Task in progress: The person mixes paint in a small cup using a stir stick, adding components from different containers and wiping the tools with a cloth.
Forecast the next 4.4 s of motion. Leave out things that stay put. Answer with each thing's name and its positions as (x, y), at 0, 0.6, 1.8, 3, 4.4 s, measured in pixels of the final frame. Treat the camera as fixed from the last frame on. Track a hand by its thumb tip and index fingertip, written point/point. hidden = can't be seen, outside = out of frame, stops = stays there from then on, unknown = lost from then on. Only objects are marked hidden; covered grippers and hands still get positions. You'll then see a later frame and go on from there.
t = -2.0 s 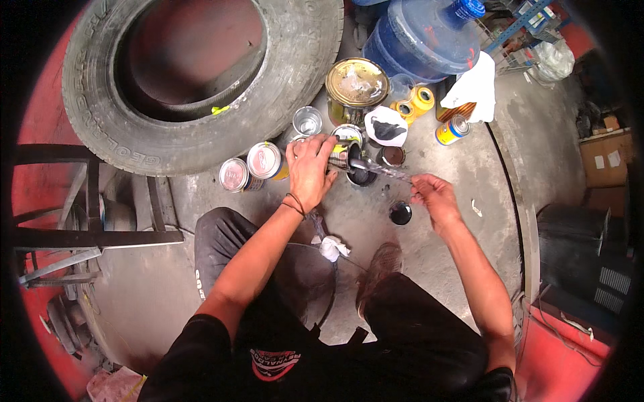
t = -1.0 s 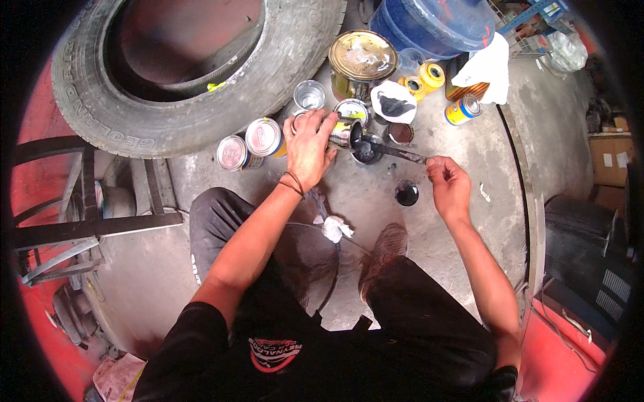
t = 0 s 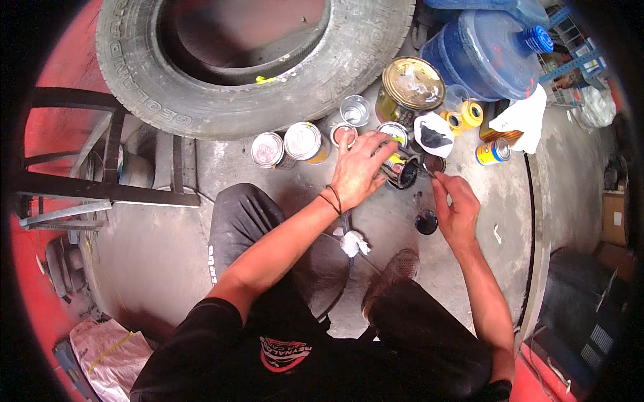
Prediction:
small can of black paint: (399, 169) (399, 169) (380, 144) (364, 154) (384, 158)
paint-covered stir stick: (425, 169) (410, 180) (427, 181) (409, 177) (425, 188)
left hand: (380, 181)/(392, 146) (379, 180)/(391, 147) (368, 162)/(368, 126) (353, 173)/(350, 134) (367, 170)/(376, 137)
right hand: (433, 187)/(433, 179) (424, 199)/(420, 191) (451, 195)/(449, 195) (417, 181)/(422, 182) (450, 208)/(447, 207)

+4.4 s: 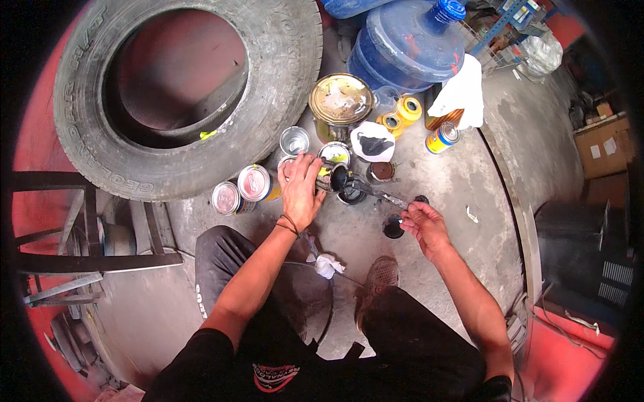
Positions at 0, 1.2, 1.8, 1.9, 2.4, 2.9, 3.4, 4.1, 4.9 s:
small can of black paint: (332, 178) (332, 178) (313, 191) (331, 215) (399, 222) (408, 186) (408, 179) stops
paint-covered stir stick: (380, 195) (359, 192) (368, 188) (362, 187) (357, 186) (353, 186) (354, 188) stops
clear plastic cup: (294, 141) (294, 141) (294, 141) (294, 141) (294, 141) (294, 141) (294, 141) (295, 142) (316, 153)
left hand: (320, 194)/(319, 161) (324, 195)/(324, 163) (322, 212)/(296, 180) (335, 234)/(315, 199) (393, 234)/(395, 208) (401, 217)/(398, 203) (395, 224)/(392, 211) (281, 145)/(273, 149) (300, 171)/(295, 174)
right hand: (410, 207)/(407, 206) (378, 198)/(375, 202) (390, 192)/(390, 190) (379, 191)/(380, 186) (366, 190)/(367, 183) (359, 198)/(361, 195) (361, 187)/(364, 184) (369, 183)/(372, 185) (369, 184)/(378, 191)

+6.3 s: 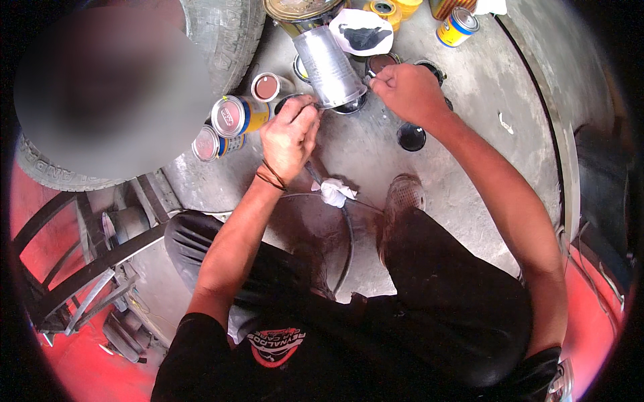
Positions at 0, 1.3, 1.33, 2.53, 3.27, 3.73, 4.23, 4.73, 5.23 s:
paint-covered stir stick: (367, 78) hidden hidden hidden (351, 91) stops
clear plastic cup: (327, 67) (329, 74) (328, 74) (319, 74) (307, 77) (308, 67) (306, 76) (312, 66) (314, 66)
yellow rectangular thinner can: (451, 8) (451, 8) (451, 8) (451, 8) (451, 8) outside outside (529, 91) (493, 114)
large white cloth: (490, 6) (490, 6) (490, 6) (490, 6) (490, 6) outside hidden (575, 91) (535, 110)
small round paint can lid: (448, 104) (442, 115) (442, 114) (423, 68) (427, 71) stops
left hand: (315, 116)/(315, 112) (314, 124)/(311, 122) (314, 124)/(311, 122) (313, 121)/(309, 120) (309, 117)/(303, 116) (309, 116)/(304, 117) (309, 125)/(304, 127) (310, 118)/(303, 117) (312, 120)/(306, 119)
right hand: (376, 81)/(384, 81) (445, 128)/(440, 98) (446, 129)/(441, 99) (409, 93)/(417, 81) (374, 74)/(394, 84) outside unknown

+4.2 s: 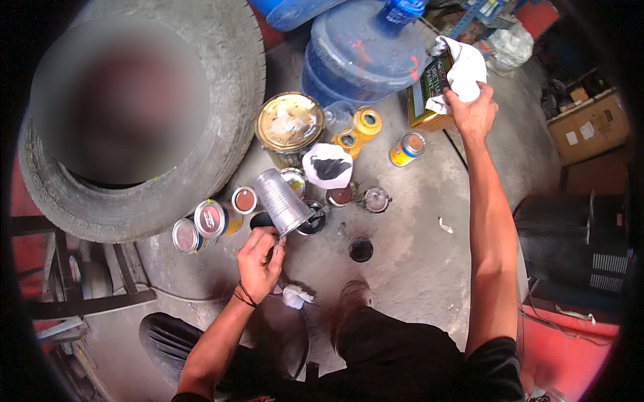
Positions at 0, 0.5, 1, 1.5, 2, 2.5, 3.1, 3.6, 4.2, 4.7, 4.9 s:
clear plastic cup: (281, 202) (287, 195) (289, 195) (293, 196) (282, 196) (301, 194) (372, 215) (383, 228) (396, 235) (405, 250) (404, 251)
yellow rectangular thinner can: (432, 93) (462, 199) (431, 223) (441, 223) (439, 222) (445, 220) (443, 231) (422, 247) (439, 264) (503, 251) (506, 249)
large white cloth: (463, 70) (504, 190) (466, 217) (496, 212) (478, 229) (486, 223) (481, 227) (448, 235) (469, 253) (452, 263) (451, 263)
left hand: (280, 244)/(276, 245) (281, 238)/(277, 237) (283, 241)/(279, 239) (285, 238)/(280, 236) (279, 233)/(274, 229) (299, 232)/(289, 232) (368, 231)/(356, 239) (384, 240)/(373, 243) (387, 251)/(379, 252) (405, 262)/(394, 264) (406, 263)/(394, 266)
right hand: (447, 93)/(482, 87) (481, 220)/(514, 206) (438, 244)/(474, 233) (498, 230)/(506, 225) (446, 250)/(483, 247) (450, 243)/(491, 241) (458, 278)/(495, 254) (462, 277)/(460, 266) (469, 294)/(474, 284) (466, 299)/(456, 294) (466, 298)/(456, 294)

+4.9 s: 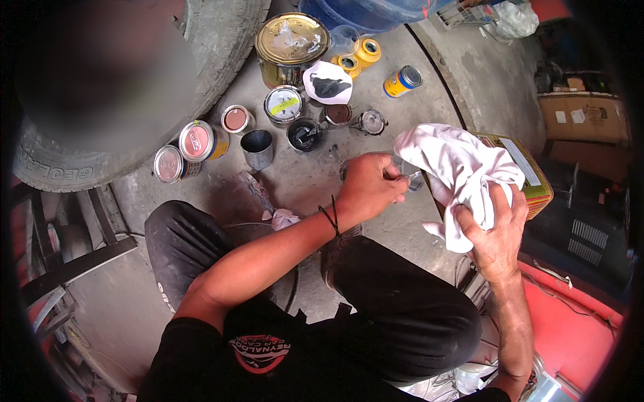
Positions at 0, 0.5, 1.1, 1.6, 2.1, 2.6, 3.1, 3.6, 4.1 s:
clear plastic cup: (406, 171) (400, 168) (323, 189) (290, 191) (286, 173) (319, 202) (332, 198) (332, 211) (343, 184)
yellow rectangular thinner can: (508, 176) (443, 188) (446, 49) (404, 43) stops
large white cloth: (461, 177) (478, 185) (479, 47) (439, 18) (436, 21) (440, 29) stops
left hand: (407, 183)/(395, 185) (389, 183)/(378, 182) (308, 213)/(297, 214) (279, 218)/(268, 221) (276, 195)/(267, 195) (302, 218)/(294, 214) (312, 205)/(306, 197) (318, 209)/(314, 198) (301, 242)/(299, 231)
right hand: (467, 223)/(460, 215) (457, 230)/(485, 208) (454, 67)/(486, 64) (412, 31)/(448, 29) (434, 41)/(453, 29) (442, 50)/(452, 31) (348, 177)/(344, 171) (351, 198)/(353, 192) (364, 175)/(368, 171)

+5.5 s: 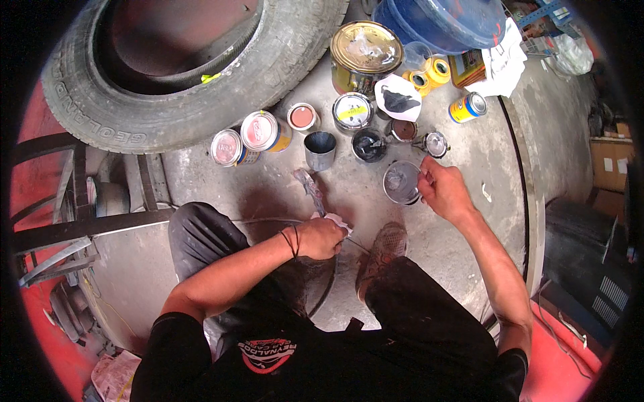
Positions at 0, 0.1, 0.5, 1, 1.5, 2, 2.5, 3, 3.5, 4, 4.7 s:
clear plastic cup: (402, 182) (403, 179) (405, 174) (403, 175) (409, 173) (397, 178) (390, 170) (387, 173) (384, 164) (385, 160) (346, 108)
left hand: (334, 247)/(335, 237) (333, 247)/(335, 237) (332, 248)/(332, 238) (333, 245)/(333, 236) (334, 243)/(331, 237) (391, 207)/(375, 173) (404, 194)/(395, 171) (403, 190)/(403, 180) (393, 171)/(403, 173) (392, 168)/(400, 170) (335, 156)/(289, 112)
right hand: (422, 180)/(423, 173) (423, 179)/(423, 171) (424, 176)/(426, 168) (426, 176)/(426, 169) (428, 176)/(428, 167) (418, 176)/(420, 174) (406, 161)/(413, 159) (423, 159)/(430, 158) (417, 147)/(422, 144) (410, 145)/(413, 143) (375, 110)/(379, 103)

